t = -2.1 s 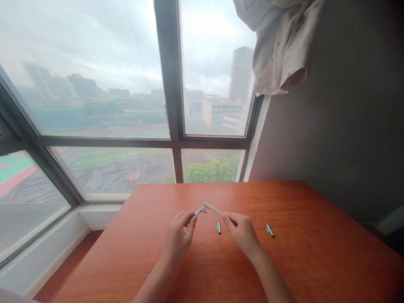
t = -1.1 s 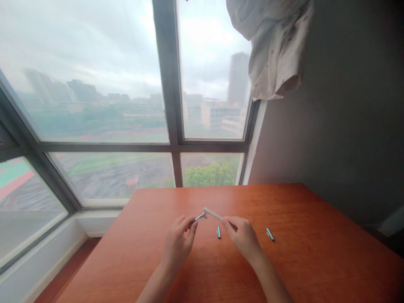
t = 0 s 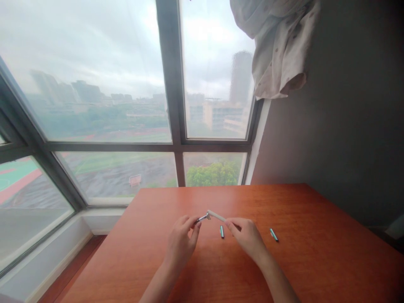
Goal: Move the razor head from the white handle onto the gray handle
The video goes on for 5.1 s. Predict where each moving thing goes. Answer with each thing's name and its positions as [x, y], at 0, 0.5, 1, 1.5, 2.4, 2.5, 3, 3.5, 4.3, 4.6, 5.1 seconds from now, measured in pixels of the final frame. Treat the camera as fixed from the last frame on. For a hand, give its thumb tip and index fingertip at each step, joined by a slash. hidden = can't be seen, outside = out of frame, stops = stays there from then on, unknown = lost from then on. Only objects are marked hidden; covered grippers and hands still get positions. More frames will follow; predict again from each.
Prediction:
left hand: [199, 224]/[202, 223] [199, 224]/[201, 223] [200, 224]/[202, 222] [199, 223]/[202, 221] [200, 223]/[204, 222] [200, 223]/[203, 221] [200, 222]/[203, 220] [200, 221]/[202, 218] [196, 218]/[200, 215] [199, 220]/[202, 217] [196, 218]/[199, 215]
right hand: [227, 220]/[228, 233] [227, 221]/[229, 237] [227, 221]/[227, 234] [227, 220]/[228, 234] [227, 219]/[223, 227] [226, 220]/[222, 228] [225, 221]/[221, 229] [226, 220]/[222, 230] [224, 222]/[222, 233] [227, 219]/[222, 227] [225, 223]/[225, 237]

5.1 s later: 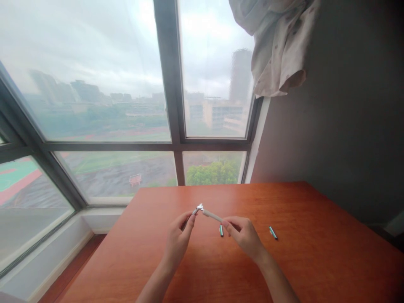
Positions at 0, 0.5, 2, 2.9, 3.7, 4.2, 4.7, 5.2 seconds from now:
gray razor handle: [194, 215] [194, 215] [199, 225] [200, 229] stops
left hand: [195, 217]/[199, 213] [197, 219]/[199, 216] [202, 219]/[206, 224] [205, 224]/[209, 223] stops
right hand: [224, 222]/[225, 235] [225, 219]/[225, 232] [224, 220]/[220, 225] [224, 219]/[222, 226] [226, 216]/[223, 221] stops

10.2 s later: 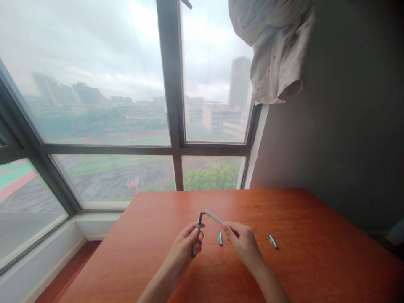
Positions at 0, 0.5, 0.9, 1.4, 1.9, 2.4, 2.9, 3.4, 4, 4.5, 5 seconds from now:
right hand: [225, 224]/[225, 238] [225, 225]/[222, 235] [224, 226]/[222, 236] [225, 225]/[222, 232] [224, 227]/[221, 236] [224, 226]/[222, 234] [224, 226]/[221, 234] [224, 226]/[220, 234] [224, 225]/[220, 232] [225, 225]/[221, 230] [224, 225]/[222, 234]

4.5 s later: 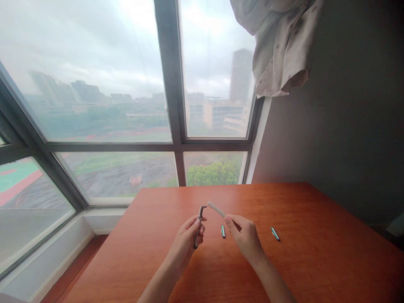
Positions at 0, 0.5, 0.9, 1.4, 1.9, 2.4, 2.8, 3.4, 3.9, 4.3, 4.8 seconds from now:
right hand: [227, 218]/[223, 223] [226, 218]/[224, 227] [225, 219]/[224, 231] [225, 218]/[226, 234] [224, 220]/[220, 230] [224, 220]/[220, 232] [223, 221]/[220, 232] [224, 219]/[220, 230] [224, 221]/[218, 231] [223, 222]/[220, 234] [224, 221]/[219, 229]

